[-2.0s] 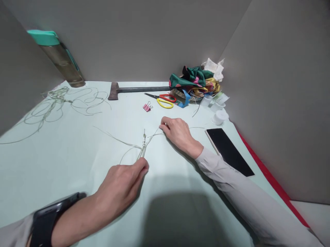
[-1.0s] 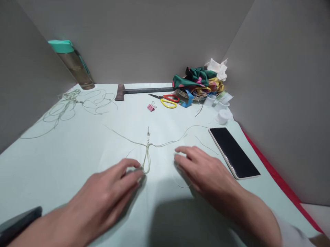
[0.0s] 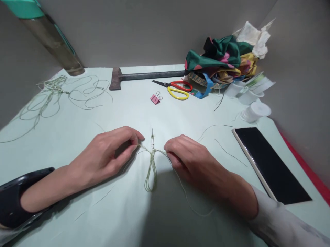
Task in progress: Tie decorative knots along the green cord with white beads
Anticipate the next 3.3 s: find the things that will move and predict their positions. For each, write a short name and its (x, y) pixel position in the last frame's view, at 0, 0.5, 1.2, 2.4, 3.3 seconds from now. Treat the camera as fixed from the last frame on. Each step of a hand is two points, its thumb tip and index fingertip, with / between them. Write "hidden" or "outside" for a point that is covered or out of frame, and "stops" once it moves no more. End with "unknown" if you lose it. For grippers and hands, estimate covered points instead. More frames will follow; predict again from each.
left hand: (136, 143)/(135, 149) (142, 145)/(144, 147) (146, 147)/(148, 152) (145, 143)/(148, 150) (148, 148)/(147, 154)
right hand: (172, 151)/(167, 156) (170, 148)/(166, 150) (173, 149)/(166, 148) (170, 149)/(169, 158) (178, 161)/(180, 167)

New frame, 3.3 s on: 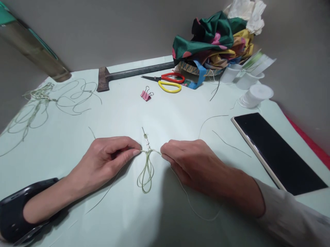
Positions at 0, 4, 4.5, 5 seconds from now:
green cord with white beads: (149, 150) (142, 163) (146, 164) (143, 167)
right hand: (174, 159)/(175, 166) (256, 215)/(248, 220) (254, 203)/(248, 210) (212, 174)/(202, 181)

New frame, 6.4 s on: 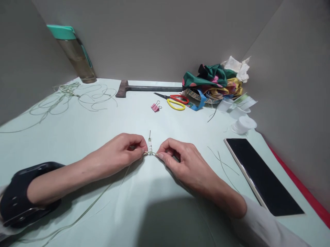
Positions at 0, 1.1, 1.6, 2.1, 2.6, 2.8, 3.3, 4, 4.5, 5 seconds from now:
left hand: (147, 155)/(143, 157) (155, 152)/(150, 158) (157, 152)/(147, 158) (154, 153)/(148, 160) (151, 153)/(149, 162) (151, 152)/(150, 159) (154, 152)/(149, 160) (154, 155)/(146, 160) (155, 154)/(148, 160) (154, 152)/(149, 159)
right hand: (161, 154)/(160, 160) (163, 157)/(161, 161) (166, 157)/(162, 161) (163, 155)/(158, 157) (165, 159)/(164, 165) (165, 158)/(164, 164) (162, 158)/(159, 165) (181, 160)/(183, 170) (164, 167)/(155, 166) (155, 155)/(152, 159)

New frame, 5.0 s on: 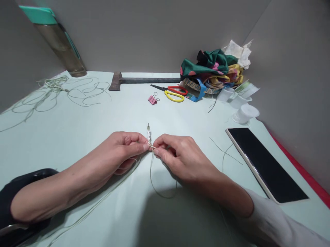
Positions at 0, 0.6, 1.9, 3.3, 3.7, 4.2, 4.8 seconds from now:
left hand: (153, 146)/(148, 154) (152, 147)/(145, 159) (152, 150)/(139, 161) (155, 148)/(147, 156) (148, 149)/(146, 157) (148, 142)/(147, 155) (147, 146)/(139, 160)
right hand: (155, 149)/(152, 154) (158, 148)/(156, 156) (159, 149)/(161, 157) (154, 153)/(158, 158) (155, 152)/(158, 157) (162, 152)/(158, 158) (161, 151)/(159, 156)

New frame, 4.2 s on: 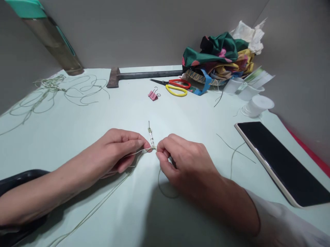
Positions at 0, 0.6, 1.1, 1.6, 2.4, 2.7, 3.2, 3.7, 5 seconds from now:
left hand: (149, 142)/(149, 156) (148, 146)/(141, 162) (146, 148)/(138, 165) (150, 146)/(147, 152) (155, 141)/(150, 152) (159, 140)/(148, 156) (155, 142)/(146, 157) (156, 145)/(144, 159) (152, 153)/(139, 160)
right hand: (165, 152)/(161, 158) (164, 150)/(162, 156) (165, 148)/(163, 156) (165, 147)/(165, 154) (163, 153)/(165, 165) (163, 153)/(164, 165) (166, 154)/(167, 164) (168, 155)/(162, 163) (156, 152)/(158, 160)

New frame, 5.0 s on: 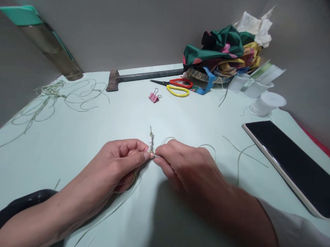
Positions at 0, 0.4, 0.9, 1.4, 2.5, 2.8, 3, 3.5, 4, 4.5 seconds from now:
left hand: (155, 160)/(142, 169) (155, 153)/(144, 165) (152, 152)/(147, 163) (160, 167)/(141, 175) (150, 162)/(144, 159) (141, 159)/(146, 167) (142, 156)/(146, 163) (145, 150)/(148, 162) (145, 151)/(147, 164) (151, 152)/(145, 167)
right hand: (159, 158)/(161, 167) (166, 154)/(170, 170) (165, 159)/(166, 171) (169, 172)/(176, 182) (163, 161)/(164, 173) (164, 159)/(166, 172) (164, 156)/(166, 167) (164, 153)/(164, 164) (166, 155)/(168, 168) (167, 153)/(157, 144)

